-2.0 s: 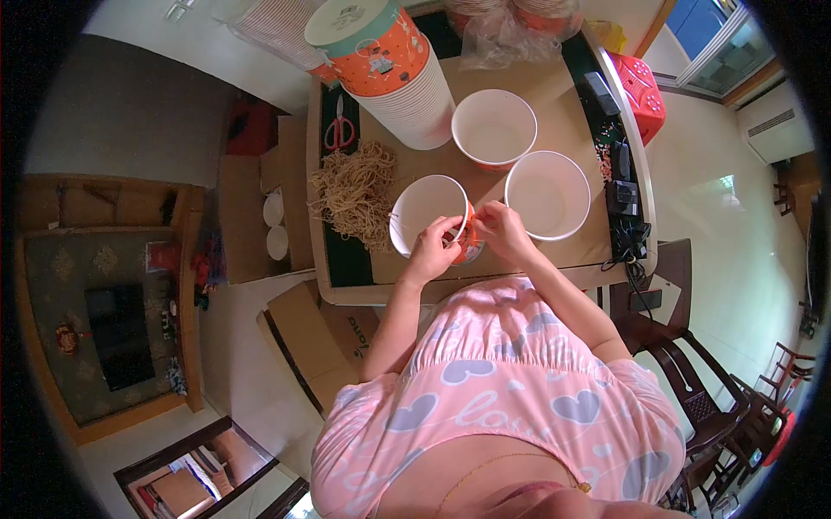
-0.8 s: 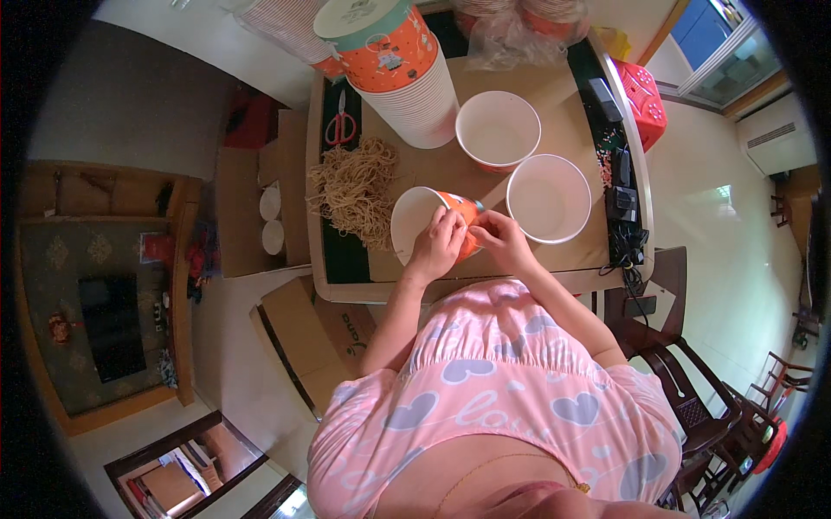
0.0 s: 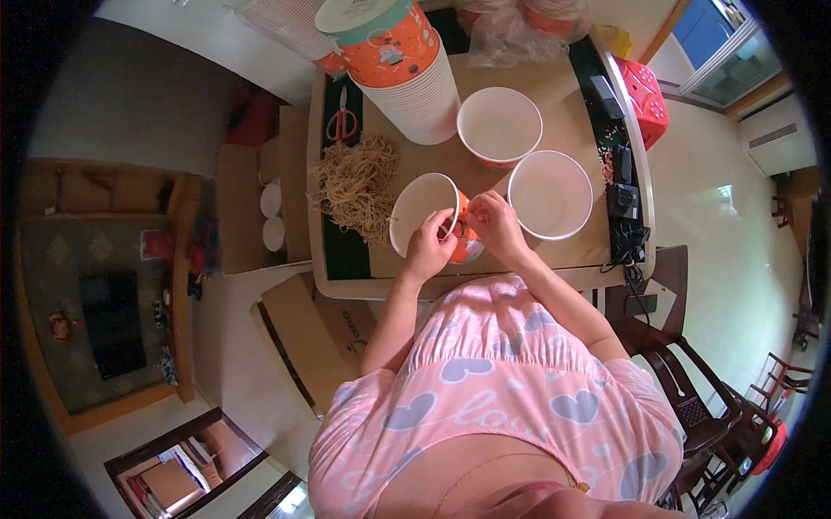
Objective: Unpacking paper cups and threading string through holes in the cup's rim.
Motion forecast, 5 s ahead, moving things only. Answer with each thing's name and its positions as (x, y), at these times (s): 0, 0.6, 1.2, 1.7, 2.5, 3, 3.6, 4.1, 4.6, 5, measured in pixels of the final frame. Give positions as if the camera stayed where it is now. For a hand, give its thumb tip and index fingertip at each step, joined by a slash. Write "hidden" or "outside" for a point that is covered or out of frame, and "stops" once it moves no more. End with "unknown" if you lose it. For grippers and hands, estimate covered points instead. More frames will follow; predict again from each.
left hand: (452, 232)/(454, 212) (456, 227)/(456, 213) (457, 233)/(453, 221) (458, 226)/(459, 220) (464, 216)/(462, 217) (476, 214)/(474, 210) (473, 220)/(472, 221) (473, 221)/(471, 223) (471, 229)/(468, 226) (454, 218)/(448, 200)
right hand: (469, 217)/(472, 210) (471, 220)/(473, 213) (467, 223)/(470, 217) (472, 222)/(475, 217) (485, 214)/(485, 208) (474, 207)/(475, 206) (486, 205)/(466, 195) (479, 208)/(472, 204) (474, 201)/(474, 196) (477, 208)/(479, 203)

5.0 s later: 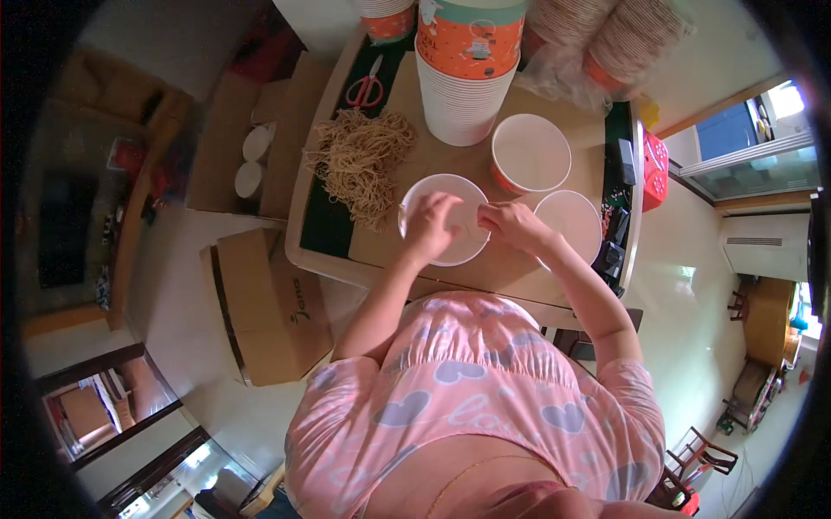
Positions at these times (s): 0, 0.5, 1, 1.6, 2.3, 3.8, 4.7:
piece of tan string: (465, 231) (485, 248) (471, 246) (477, 241) (477, 231) (473, 235) (463, 235)
left hand: (457, 226)/(457, 207) (483, 257)/(478, 247) (467, 253)/(467, 249) (461, 251)/(472, 251) (474, 231)/(475, 236) (469, 235)/(471, 237) (456, 236)/(456, 237)
right hand: (485, 224)/(487, 220) (487, 232)/(490, 229) (480, 238)/(486, 237) (487, 229)/(493, 227) (482, 232)/(487, 232) (479, 241)/(480, 235) (470, 242)/(469, 236)

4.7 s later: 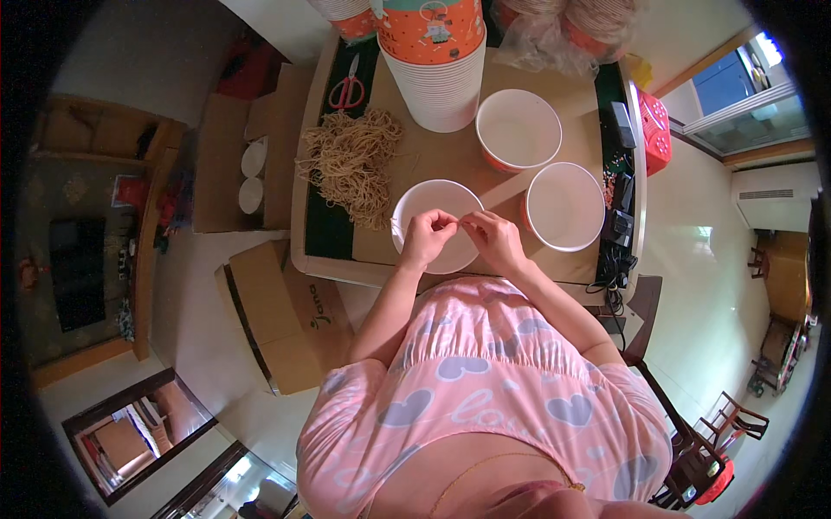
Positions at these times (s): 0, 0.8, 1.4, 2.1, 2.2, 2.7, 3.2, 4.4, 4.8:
orange paper cup: (438, 223) (437, 221) (440, 226) (433, 240) (433, 241) (442, 244) (451, 211) (575, 93) (575, 93)
piece of tan string: (461, 222) (463, 223) (478, 234) (473, 232) (467, 219) (457, 212) (446, 203) (561, 104) (561, 104)
left hand: (455, 224)/(455, 224) (453, 225)/(457, 225) (467, 238)/(470, 246) (463, 244)/(465, 247) (449, 233)/(449, 233) (398, 221)/(404, 224) (408, 192)/(412, 164) (407, 203)/(407, 203) (413, 174)/(410, 174)
right hand: (468, 228)/(467, 222) (469, 229)/(468, 224) (486, 235)/(489, 232) (479, 229)/(478, 216) (475, 222)/(475, 214) (465, 207)/(463, 208) (495, 213)/(485, 152) (607, 140)/(611, 115) (587, 144)/(588, 116)

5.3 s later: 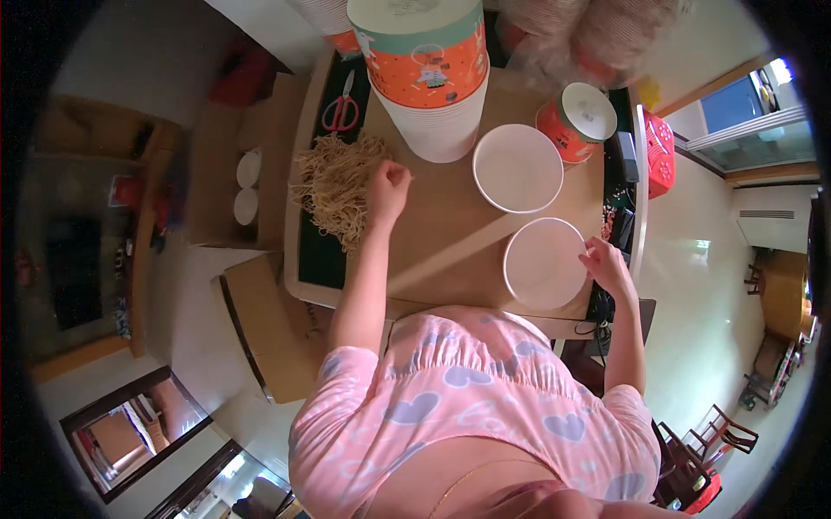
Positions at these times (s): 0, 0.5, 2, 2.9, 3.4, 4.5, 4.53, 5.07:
orange paper cup: (547, 263) (483, 252) (519, 246) (472, 274) stops
piece of tan string: hidden (288, 151) hidden (527, 281) (556, 289) (526, 268) stops
left hand: (403, 172)/(400, 172) (235, 109)/(233, 107) (475, 270)/(476, 270) (522, 282)/(519, 277) (550, 292)/(542, 294) (523, 277)/(519, 279) (522, 278)/(519, 281) (520, 271)/(520, 283)
right hand: (582, 258)/(586, 249) (527, 250)/(530, 236) (590, 243)/(579, 238) (544, 269)/(532, 242) (565, 296)/(567, 290) (535, 281)/(538, 279) stops

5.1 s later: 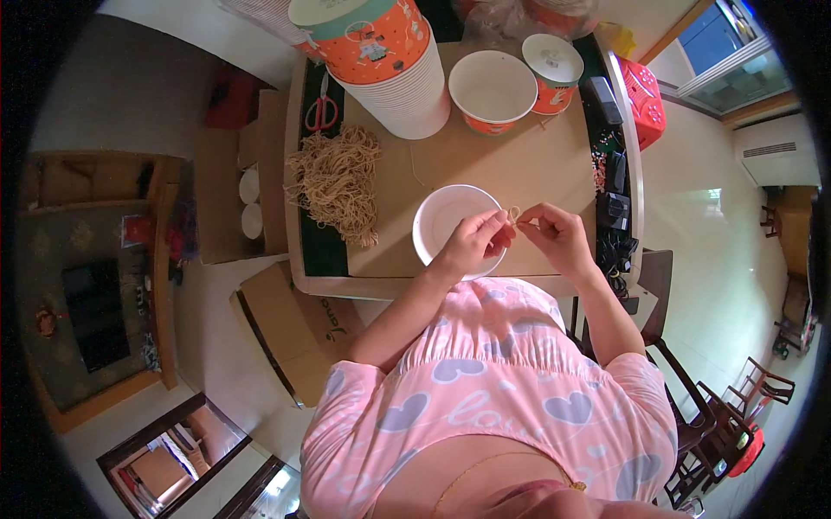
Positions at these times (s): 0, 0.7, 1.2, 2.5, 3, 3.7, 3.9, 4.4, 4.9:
orange paper cup: (457, 228) (457, 228) (457, 228) (457, 213) (451, 214) (445, 218) (437, 226) (428, 234) (426, 238)
piece of tan string: (514, 215) (513, 215) (512, 215) (462, 222) (463, 221) (462, 216) (464, 216) (469, 213) (458, 210)
left hand: (505, 219)/(508, 233) (505, 220)/(509, 233) (508, 229)/(503, 229) (460, 226)/(464, 205) (460, 227)/(468, 208) (458, 222)/(465, 210) (459, 223)/(463, 216) (463, 215)/(460, 216) (448, 222)/(443, 217)
right hand: (523, 228)/(525, 225) (521, 227)/(520, 224) (520, 227)/(521, 224) (469, 224)/(474, 219) (469, 224)/(474, 218) (471, 222)/(473, 216) (474, 220)/(472, 213) (476, 217)/(472, 211) (474, 217)/(467, 205)

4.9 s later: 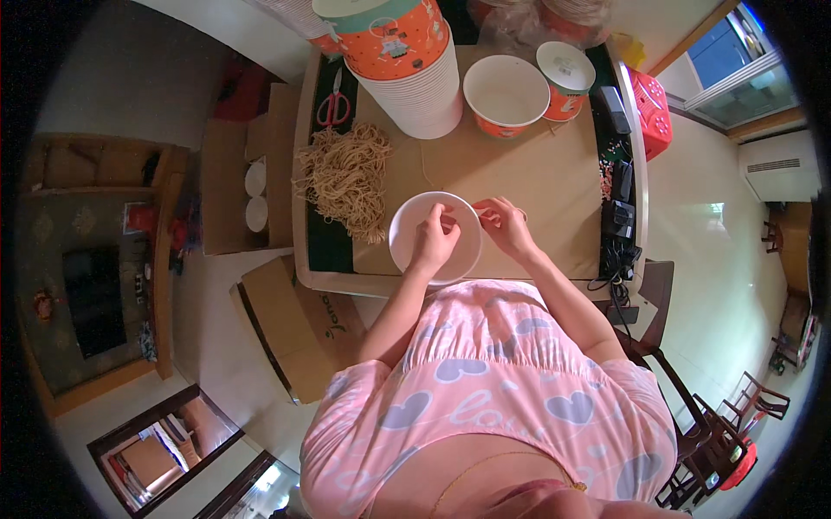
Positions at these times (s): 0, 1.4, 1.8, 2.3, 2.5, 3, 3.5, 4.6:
orange paper cup: (435, 237) (430, 231) (430, 230) (433, 235) (449, 225) (448, 231) (458, 215) (450, 207)
piece of tan string: (467, 211) (476, 218) (477, 224) (481, 235) (498, 245) (485, 218) (487, 225) (492, 206)
left hand: (456, 223)/(452, 217) (466, 217)/(461, 212) (463, 220)/(457, 221) (471, 231)/(472, 230) (482, 222)/(486, 226) (484, 221)/(481, 227) (485, 219)/(486, 226) (488, 216)/(489, 215)
right hand: (483, 219)/(477, 207) (478, 222)/(479, 219) (489, 226)/(490, 226) (488, 221)/(484, 223) (434, 284)/(431, 274) (485, 218)/(485, 217) (493, 227)/(497, 226) (500, 195)/(500, 197)

